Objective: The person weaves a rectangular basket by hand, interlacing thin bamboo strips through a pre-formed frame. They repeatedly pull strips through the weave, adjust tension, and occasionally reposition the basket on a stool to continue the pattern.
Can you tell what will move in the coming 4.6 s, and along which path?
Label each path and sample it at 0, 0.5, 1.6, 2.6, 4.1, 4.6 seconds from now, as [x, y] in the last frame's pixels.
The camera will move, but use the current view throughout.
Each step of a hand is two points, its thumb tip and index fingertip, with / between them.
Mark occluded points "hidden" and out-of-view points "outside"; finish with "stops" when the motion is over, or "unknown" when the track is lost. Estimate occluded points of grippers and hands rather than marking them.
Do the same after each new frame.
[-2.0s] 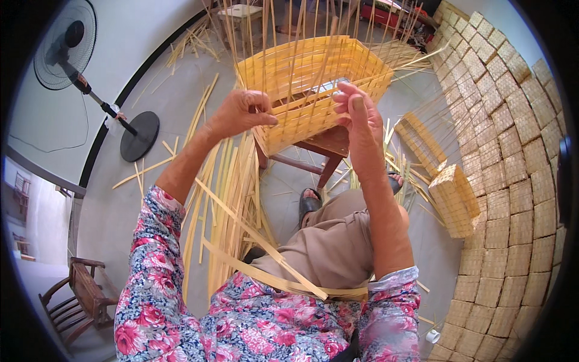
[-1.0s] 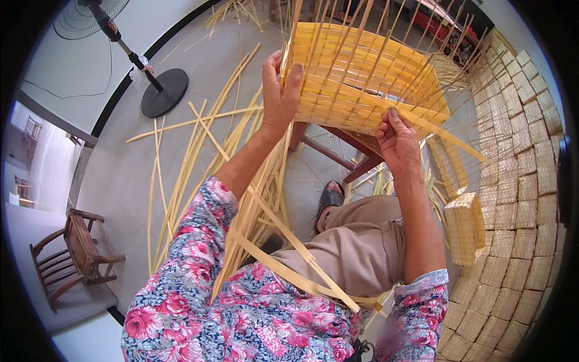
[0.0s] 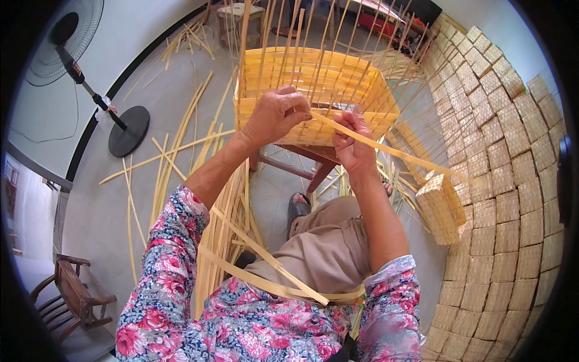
yellow woven bamboo basket with upright ribs: [315, 95] [313, 93] [316, 96] [317, 97] [301, 96] [299, 99]
long yellow bamboo weaving strip: [366, 141] [363, 207] [395, 131] [381, 118] [400, 189] [418, 104]
left hand: [310, 116]/[306, 111] [310, 115]/[306, 111] [344, 115]/[343, 110] [336, 104]/[336, 102] [351, 126]/[351, 120] [354, 106]/[350, 108]
right hand: [358, 112]/[347, 111] [324, 108]/[323, 105] [384, 124]/[383, 119] [354, 120]/[354, 113] [398, 116]/[394, 112] [418, 127]/[412, 123]

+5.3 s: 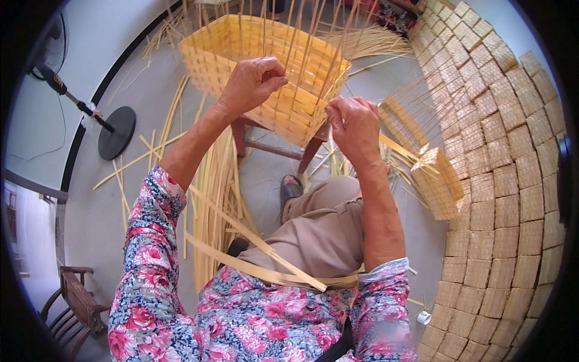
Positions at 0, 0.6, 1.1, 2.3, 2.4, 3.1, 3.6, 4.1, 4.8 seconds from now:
long yellow bamboo weaving strip: [348, 119] [336, 116] [340, 132] [305, 109] [310, 92] [327, 147] [323, 140] [336, 127] [304, 96]
left hand: [284, 80]/[279, 78] [278, 82]/[277, 72] [290, 125]/[293, 120] [263, 123]/[262, 118] [256, 112]/[256, 111] [260, 113]/[255, 111] [259, 115]/[255, 114] [258, 115]/[255, 113] [246, 109]/[243, 110]
right hand: [332, 111]/[335, 106] [330, 113]/[325, 110] [308, 123]/[314, 125] [306, 109]/[309, 106] [306, 108]/[306, 105] [279, 90]/[272, 74] [307, 82]/[303, 76] [351, 77]/[348, 56] [365, 78]/[368, 70]

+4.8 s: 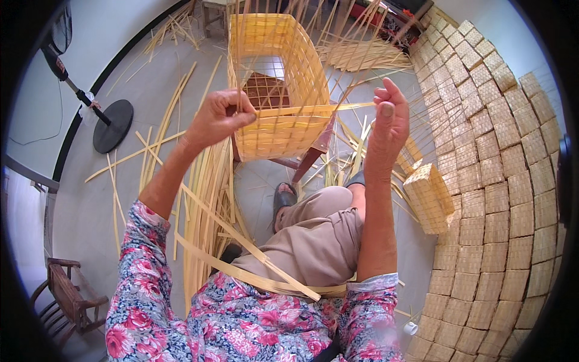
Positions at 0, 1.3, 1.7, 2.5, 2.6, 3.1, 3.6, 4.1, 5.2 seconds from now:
yellow woven bamboo basket with upright ribs: [276, 89] [278, 107] [285, 120] [297, 133] [298, 132] [278, 100] stops
long yellow bamboo weaving strip: [312, 110] [333, 139] stops
short pale bamboo strip: hidden hidden hidden hidden hidden hidden [364, 237] [364, 237] [358, 194]
left hand: [251, 116]/[247, 117] [195, 137]/[193, 129] [206, 206]/[206, 207] [201, 221]/[202, 220] [203, 220]/[205, 219] [227, 159]/[231, 149] [298, 270]/[309, 234] [295, 263]/[291, 267] [298, 283]/[282, 286]
right hand: [373, 97]/[375, 88] [320, 129]/[315, 128] [342, 137]/[340, 136] [370, 128]/[372, 121] [388, 126]/[389, 120] [428, 136]/[423, 129] [353, 207]/[351, 207] [297, 227]/[297, 221] [294, 223]/[296, 220]

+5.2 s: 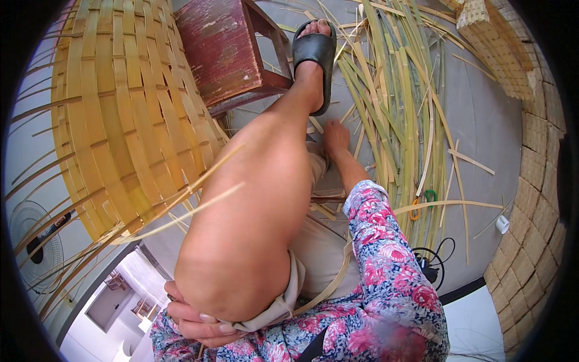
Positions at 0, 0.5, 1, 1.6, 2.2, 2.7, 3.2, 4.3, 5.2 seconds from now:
yellow woven bamboo basket with upright ribs: [131, 113] [131, 113] [131, 113] [131, 113] [131, 113] [131, 113] [133, 102] [126, 102] [143, 101]
short pale bamboo strip: [346, 116] [353, 113] [413, 116] [275, 248] [160, 243] [308, 125] [287, 83] [162, 166] [156, 146]
left hand: [229, 344]/[235, 331] [240, 342]/[242, 334] [266, 294]/[268, 313] [189, 275]/[186, 265] [151, 207]/[146, 193] [70, 230]/[45, 226] [104, 160]/[105, 144] [174, 218]/[157, 226] [106, 186]/[90, 183]
right hand: [328, 130]/[329, 126] [330, 135]/[332, 131] [422, 120]/[424, 117] [401, 253]/[409, 249] [242, 194]/[245, 186] [280, 114]/[282, 93] [315, 45]/[290, 39] [185, 155]/[181, 142] [166, 138]/[163, 127]

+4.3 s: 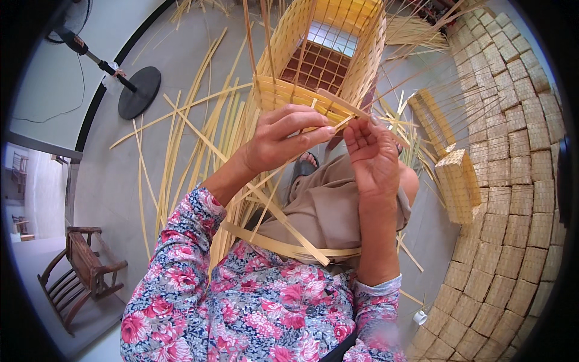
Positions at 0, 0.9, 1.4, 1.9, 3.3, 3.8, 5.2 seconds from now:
yellow woven bamboo basket with upright ribs: [318, 59] [318, 70] [315, 83] [317, 83] [327, 65] [323, 62] [325, 57]
long yellow bamboo weaving strip: [348, 118] [348, 118] [348, 118] [348, 118] [358, 94] [371, 99] [363, 95]
short pale bamboo strip: [360, 113] [364, 105] [365, 97] [361, 93] [355, 86] [360, 90] [351, 88]
left hand: [317, 140]/[331, 130] [315, 74]/[323, 61] [313, 74]/[317, 64] [316, 66]/[320, 59] [308, 58]/[310, 51] [305, 56]/[301, 55] [310, 60]/[305, 59]
right hand: [376, 122]/[371, 116] [364, 107]/[366, 102] [381, 106]/[374, 101] [375, 102]/[369, 100] [387, 109]/[393, 98] [412, 130]/[415, 128] [392, 117]/[387, 114]

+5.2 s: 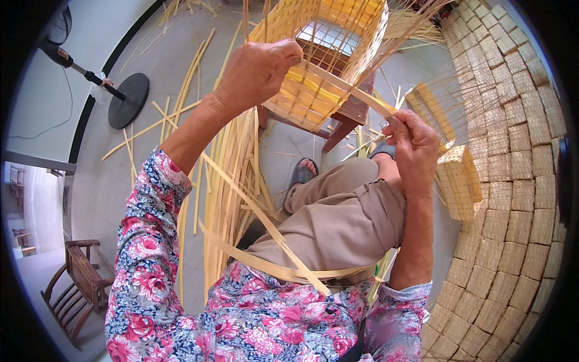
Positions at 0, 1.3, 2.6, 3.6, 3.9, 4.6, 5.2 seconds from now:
yellow woven bamboo basket with upright ribs: [318, 54] [318, 69] [315, 82] [327, 51] [335, 41] [332, 32] [331, 34]
long yellow bamboo weaving strip: [362, 95] [342, 106] [322, 118] [322, 61] [325, 52] [338, 75] [338, 57]
short pale bamboo strip: [348, 88] [337, 91] [316, 117] [315, 68] [316, 60] [327, 81] [326, 67]
left hand: [301, 57]/[297, 57] [303, 68]/[300, 66] [304, 121]/[304, 116] [289, 74]/[285, 73] [288, 61]/[286, 60] [297, 77]/[295, 69] [293, 73]/[292, 66]
right hand: [394, 118]/[389, 114] [372, 114]/[369, 109] [325, 113]/[338, 110] [339, 69]/[347, 68] [331, 86]/[328, 87] [343, 59]/[334, 44] [374, 54]/[356, 58]

